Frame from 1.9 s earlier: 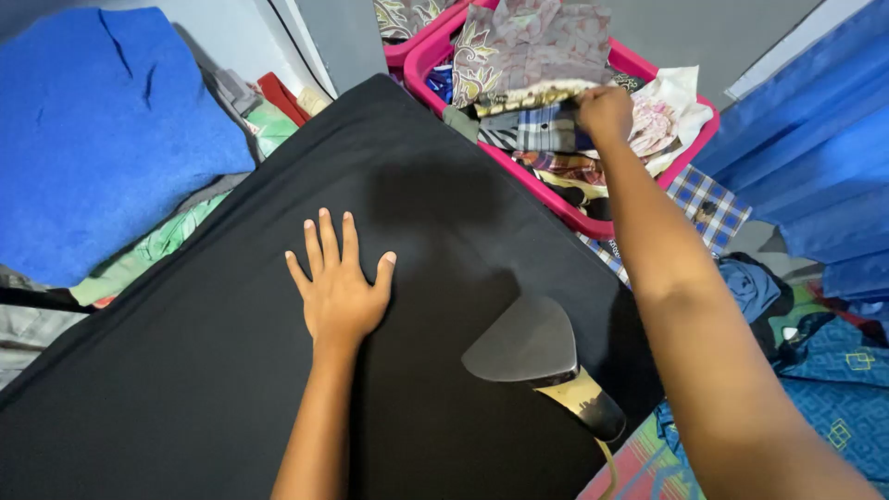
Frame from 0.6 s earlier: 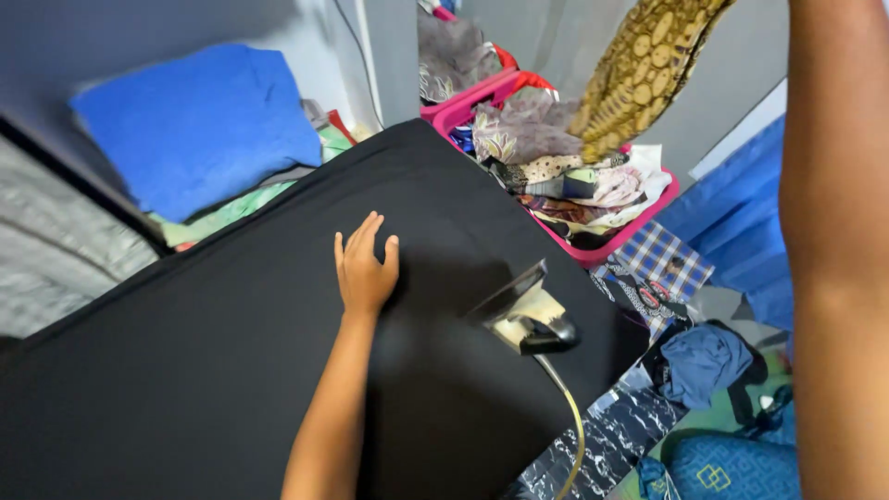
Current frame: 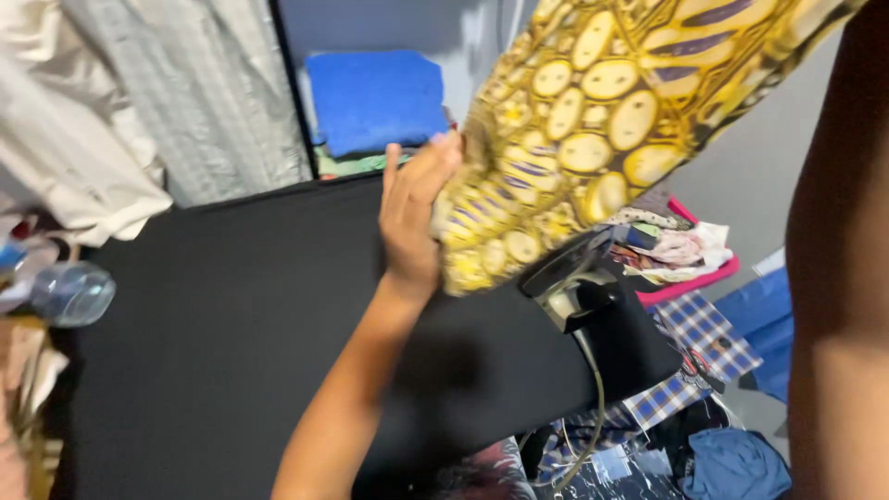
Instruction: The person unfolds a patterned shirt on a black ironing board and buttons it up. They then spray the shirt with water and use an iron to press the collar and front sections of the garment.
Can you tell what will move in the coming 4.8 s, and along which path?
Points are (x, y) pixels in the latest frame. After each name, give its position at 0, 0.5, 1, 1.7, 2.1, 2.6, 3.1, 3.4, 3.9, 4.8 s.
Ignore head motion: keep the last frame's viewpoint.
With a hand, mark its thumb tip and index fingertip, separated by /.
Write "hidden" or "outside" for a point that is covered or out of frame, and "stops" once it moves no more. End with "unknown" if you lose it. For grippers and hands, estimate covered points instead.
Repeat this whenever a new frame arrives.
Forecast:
yellow patterned batik shirt: hidden (316, 222) (300, 307) (148, 432) (129, 443) (270, 365) (301, 371) (301, 340) (288, 366) (343, 351)
left hand: (458, 188)/(454, 156) (196, 275)/(201, 233) (252, 261)/(272, 253) outside outside (58, 331)/(92, 293) (23, 336)/(43, 313) outside (152, 313)/(132, 286) (281, 307)/(265, 284)

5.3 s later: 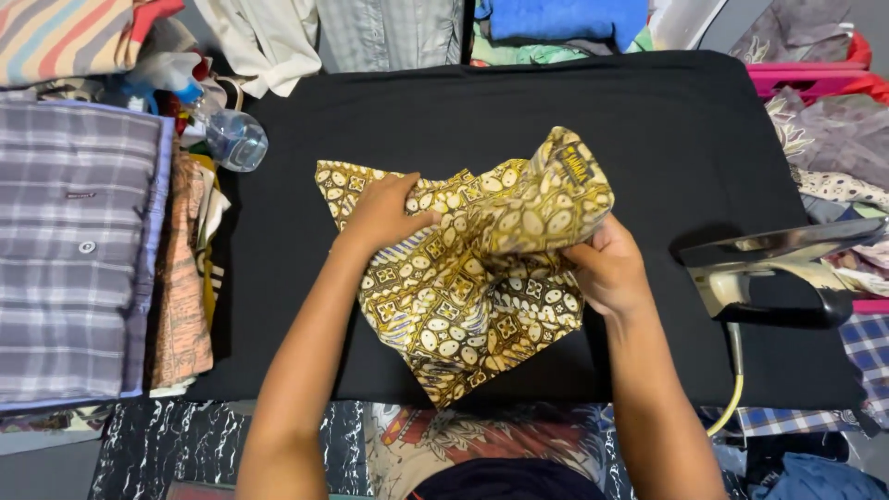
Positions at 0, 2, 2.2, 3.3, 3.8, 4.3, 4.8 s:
yellow patterned batik shirt: (472, 264) (436, 279) (427, 240) (477, 269) (473, 258) (482, 257) (485, 253)
left hand: (438, 217)/(418, 177) (84, 66)/outside (276, 91)/(215, 31) (456, 160)/(466, 153) (475, 159)/(481, 146) (484, 167)/(477, 158) (489, 167)/(480, 162)
right hand: (559, 251)/(565, 202) outside/(708, 36) (597, 21)/(602, 43) (487, 173)/(482, 163) (490, 171)/(486, 161) (494, 171)/(490, 163) (500, 166)/(494, 156)

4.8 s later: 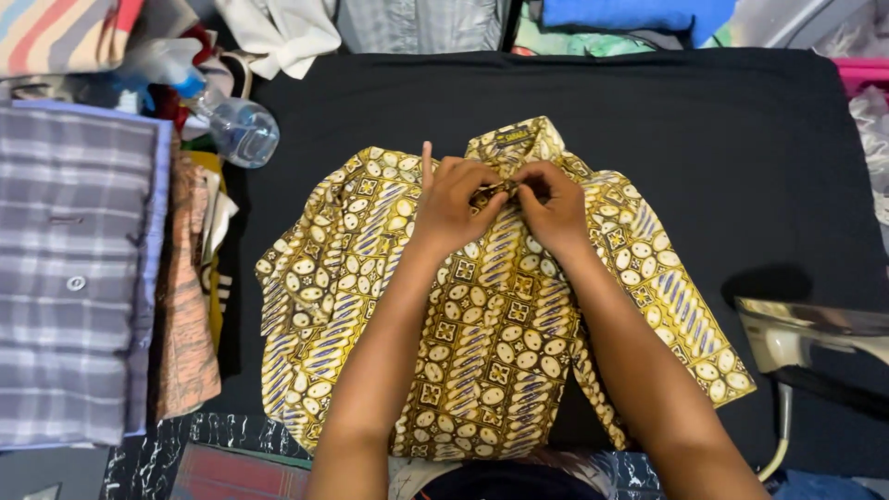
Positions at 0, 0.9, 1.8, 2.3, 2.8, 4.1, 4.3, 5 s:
left hand: (507, 195)/(496, 188) (505, 195)/(498, 191) (468, 175)/(462, 177) (452, 171)/(452, 170) (451, 178)/(451, 186) (461, 233)/(448, 220) (456, 225)/(449, 227) (456, 232)/(456, 228)
right hand: (520, 187)/(514, 177) (517, 190)/(516, 190) (526, 195)/(528, 193) (528, 195)/(530, 191) (527, 191)/(529, 187) (482, 239)/(482, 235) (475, 237)/(482, 231) (474, 248)/(476, 245)

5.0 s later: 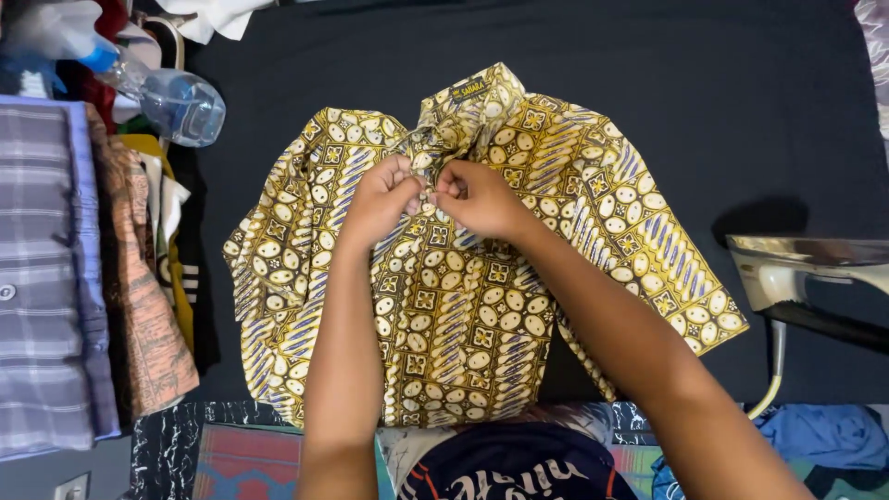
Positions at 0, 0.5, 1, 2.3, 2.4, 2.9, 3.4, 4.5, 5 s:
left hand: (418, 184)/(418, 179) (423, 180)/(420, 173) (412, 181)/(423, 168) (430, 193)/(429, 185) (428, 193)/(429, 187) (428, 191)/(431, 185) (431, 189)/(433, 180) (423, 175)/(427, 170) (388, 113)/(395, 117)
right hand: (438, 200)/(440, 196) (446, 185)/(446, 185) (439, 180)/(447, 188) (444, 180)/(445, 183) (443, 180)/(445, 183) (445, 189)/(446, 193) (443, 195)/(453, 199) (463, 190)/(464, 186) (473, 114)/(485, 112)

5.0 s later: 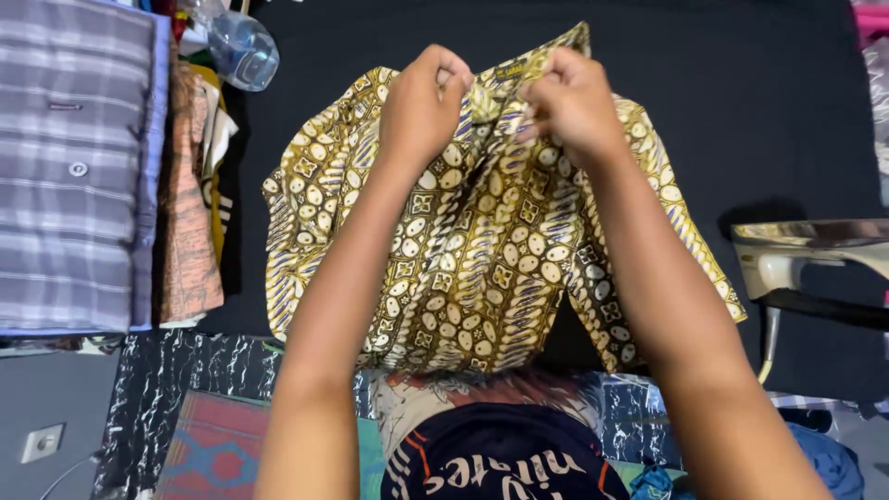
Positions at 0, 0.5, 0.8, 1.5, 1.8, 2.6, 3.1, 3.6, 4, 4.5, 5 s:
left hand: (458, 80)/(463, 85) (473, 202)/(472, 195) (473, 220)/(473, 205) (457, 224)/(454, 221) (458, 224)/(453, 221) (453, 219)/(457, 222) (453, 216)/(457, 222) (450, 216)/(460, 222) (410, 206)/(418, 206) (431, 280)/(415, 263) (435, 280)/(428, 271)
right hand: (526, 96)/(538, 94) (528, 132)/(540, 137) (533, 142)/(543, 147) (471, 215)/(475, 217) (470, 223)/(471, 218) (472, 228)/(468, 229) (474, 224)/(467, 222) (474, 227)/(470, 221) (486, 222)/(485, 218) (453, 270)/(452, 264) (444, 285)/(453, 288)

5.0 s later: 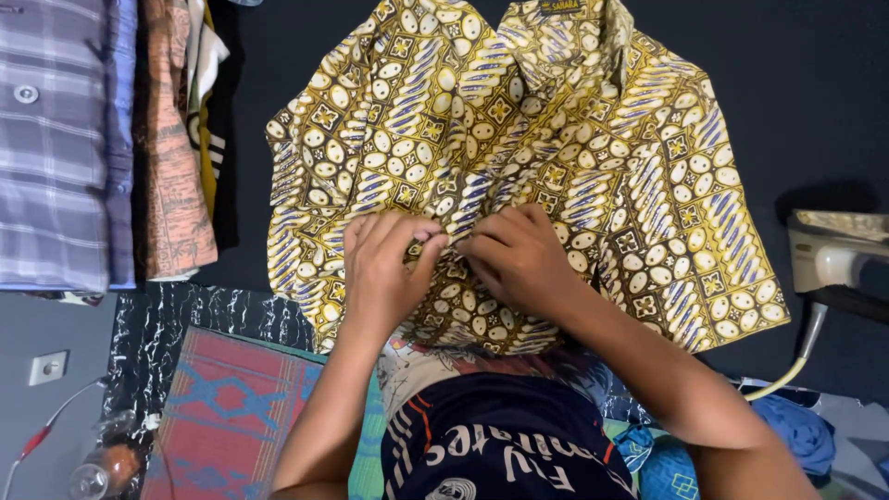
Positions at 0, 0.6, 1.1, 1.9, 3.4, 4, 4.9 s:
yellow patterned batik shirt: (503, 178) (510, 174) (514, 170) (520, 174) (520, 176) (561, 185) (556, 182)
left hand: (448, 240)/(440, 230) (459, 273)/(459, 275) (464, 279)/(461, 273) (481, 278)/(471, 276) (424, 285)/(409, 301) (480, 242)/(471, 264) (500, 274)/(493, 264)
right hand: (458, 248)/(468, 252) (468, 283)/(470, 284) (486, 278)/(491, 272) (489, 294)/(493, 292) (427, 332)/(436, 312) (514, 288)/(514, 270) (516, 301)/(524, 290)

